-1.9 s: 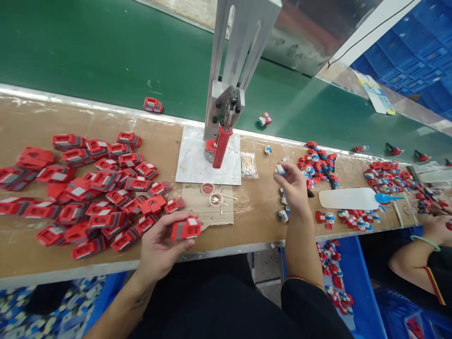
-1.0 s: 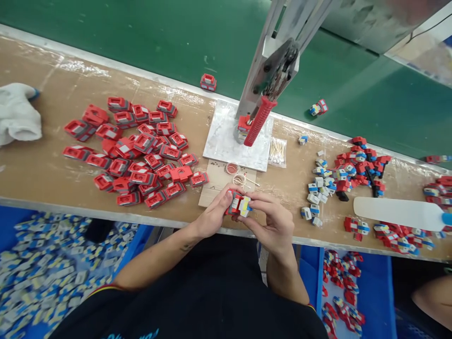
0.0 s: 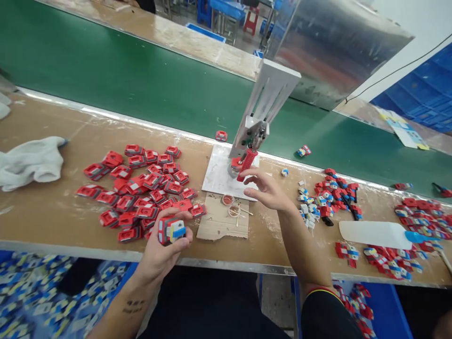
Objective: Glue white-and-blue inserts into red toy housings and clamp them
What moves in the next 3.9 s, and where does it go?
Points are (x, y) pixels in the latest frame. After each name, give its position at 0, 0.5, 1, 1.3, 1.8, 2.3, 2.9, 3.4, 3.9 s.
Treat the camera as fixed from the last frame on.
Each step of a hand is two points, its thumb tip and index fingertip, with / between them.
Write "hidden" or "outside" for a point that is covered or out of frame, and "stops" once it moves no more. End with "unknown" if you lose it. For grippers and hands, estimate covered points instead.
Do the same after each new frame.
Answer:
red toy housing: (167, 231) (169, 216) (201, 168) (224, 157) (241, 161) (240, 163) (239, 163) (237, 162) (241, 160)
red toy housing with insert: (237, 164) (237, 164) (277, 154) (271, 148) hidden hidden (334, 178) stops
red toy housing: (222, 136) (222, 136) (222, 136) (246, 126) (286, 110) (327, 136) (247, 179) (242, 203) hidden
red toggle press lever: (246, 165) (301, 65) (301, 65) (301, 65) (301, 65) (262, 154) (246, 158) (244, 169) (277, 157)
left hand: (188, 239)/(177, 213) (168, 220)/(173, 199) (211, 178)/(207, 161) (228, 167)/(228, 155) (241, 170)/(245, 158) (242, 169)/(245, 160) (238, 170)/(244, 159) (239, 170)/(244, 157) (242, 170)/(245, 155)
right hand: (243, 194)/(239, 181) (273, 137)/(267, 143) (265, 158)/(276, 155) (262, 146)/(269, 140) (261, 109)/(260, 114) (297, 170)/(272, 135) (241, 195)/(238, 179) (260, 192)/(249, 180) (366, 177)/(311, 146)

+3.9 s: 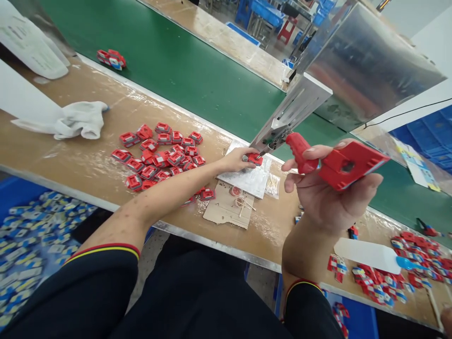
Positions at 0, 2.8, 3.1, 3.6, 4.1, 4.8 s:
red toy housing: (351, 165) (262, 191) (293, 238) (225, 224) (220, 192) (217, 196)
red toggle press lever: (302, 153) (268, 159) (264, 160) stops
right hand: (372, 176)/(332, 150) (254, 188)/(256, 170) (282, 201)/(284, 184) (237, 236)/(250, 217) (249, 208)/(243, 205) (243, 202)/(240, 204)

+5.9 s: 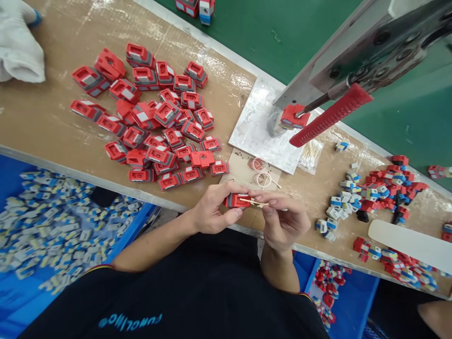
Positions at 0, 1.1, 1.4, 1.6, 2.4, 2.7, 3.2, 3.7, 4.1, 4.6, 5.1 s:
red toy housing: (238, 200) (237, 199) (236, 199) (231, 192) (238, 197) (238, 198) (239, 201) (239, 201) (240, 200) (239, 201) (237, 196)
wooden glue swab: (254, 202) (255, 198) (255, 199) (274, 180) (251, 199) (250, 198) (250, 205) (251, 208) (250, 210) (261, 202) (257, 200)
left hand: (244, 212)/(251, 196) (239, 205)/(248, 196) (238, 205)/(247, 196) (235, 199)/(241, 190) (243, 208)/(251, 193) (242, 209)/(252, 194) (242, 212)/(251, 199) (240, 208)/(252, 199) (239, 205)/(251, 197) (239, 205)/(255, 195) (240, 201)/(249, 192)
right hand: (263, 205)/(266, 207) (264, 202)/(262, 205) (267, 203)/(267, 205) (276, 183)/(272, 185) (262, 201)/(263, 202) (258, 199)/(260, 201) (259, 205)/(259, 208) (258, 211)/(256, 214) (259, 214)/(255, 216) (264, 204)/(267, 209) (264, 202)/(266, 207)

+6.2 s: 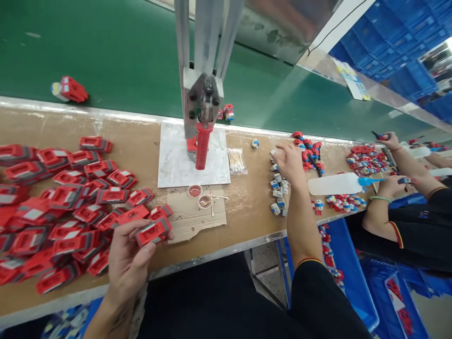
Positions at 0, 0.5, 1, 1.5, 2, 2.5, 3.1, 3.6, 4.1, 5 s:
red toy housing: (153, 232) (185, 225) (204, 222) (202, 222) (195, 234) (196, 238) (178, 214) (195, 235) (200, 247) (173, 250)
white-and-blue insert: (274, 153) (257, 168) (226, 226) (221, 231) (208, 241) (195, 251) (181, 227) (201, 251) (206, 264) (177, 269)
red toy housing: (220, 114) (220, 114) (220, 114) (220, 114) (220, 114) (220, 114) (279, 119) (212, 264) (215, 273) (238, 235)
left hand: (153, 238)/(150, 225) (190, 234)/(187, 216) (210, 234)/(203, 219) (206, 233)/(203, 212) (210, 251)/(213, 216) (196, 261)/(200, 230) (184, 242)/(174, 211) (206, 270)/(191, 240) (210, 280)/(197, 252) (175, 280)/(158, 243)
right hand: (271, 156)/(270, 149) (249, 176)/(252, 155) (218, 244)/(225, 214) (213, 241)/(215, 227) (207, 250)/(203, 253) (219, 225)/(216, 210) (268, 133)/(268, 122) (204, 255)/(207, 250) (208, 268)/(207, 261) (223, 245)/(223, 209)

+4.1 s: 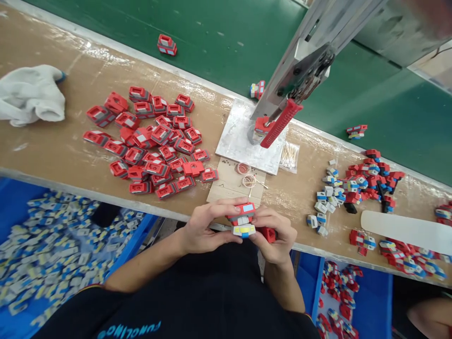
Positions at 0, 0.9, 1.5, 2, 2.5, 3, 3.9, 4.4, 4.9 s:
red toy housing: (263, 124) (263, 124) (263, 124) (263, 124) (262, 132) (275, 120) (297, 103) (341, 128) (341, 128)
red toy housing: (242, 213) (224, 202) (188, 152) (186, 162) (205, 135) (312, 136) (230, 102) (266, 121) (265, 123)
white-and-blue insert: (244, 229) (223, 219) (195, 164) (196, 175) hidden hidden hidden hidden hidden
red toy housing: (267, 234) (280, 221) (294, 198) stops
red toggle press lever: (280, 123) (280, 123) (278, 124) (325, 117) (325, 117) (325, 117) (325, 117) hidden (304, 111)
left hand: (241, 244)/(241, 215) (219, 227)/(214, 192) (192, 170)/(182, 149) (189, 172)/(181, 161) (212, 148)/(199, 137) (294, 168)/(284, 139) (238, 124)/(225, 99) (263, 134)/(270, 118) (265, 135)/(270, 123)
right hand: (246, 232)/(246, 227) (261, 222)/(268, 192) (269, 162)/(260, 149) (438, 9)/outside (256, 130)/(257, 127) (251, 139)/(253, 126) (287, 103)/(293, 95) unknown

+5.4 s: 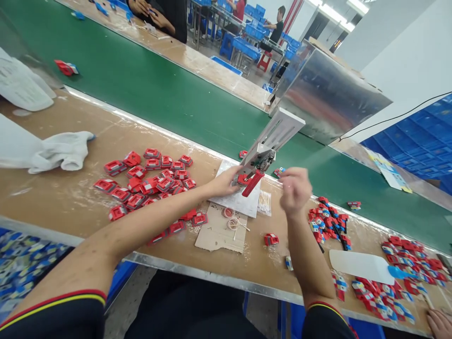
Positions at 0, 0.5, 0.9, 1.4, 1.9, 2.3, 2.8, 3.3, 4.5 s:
red toy housing: (243, 154) (267, 187) (281, 204) (283, 225) (216, 233) (217, 228) (215, 226) stops
wooden glue swab: (243, 226) (243, 226) (243, 226) (243, 226) (244, 226) (233, 228) (228, 235) (225, 234) (242, 223)
left hand: (239, 187)/(244, 173) (204, 216)/(213, 211) (222, 235)/(230, 236) (231, 257)/(239, 247) (218, 245)/(213, 230) (220, 243)/(217, 227) (221, 246)/(218, 228) (221, 246)/(218, 227) (220, 241)/(217, 226)
right hand: (274, 175)/(266, 179) (253, 162)/(255, 160) (277, 189)/(273, 186) (272, 227)/(271, 216) (244, 227)/(246, 221) (235, 224)/(232, 227) (233, 227)/(236, 229) (229, 227)/(231, 229) (243, 226)/(243, 226)

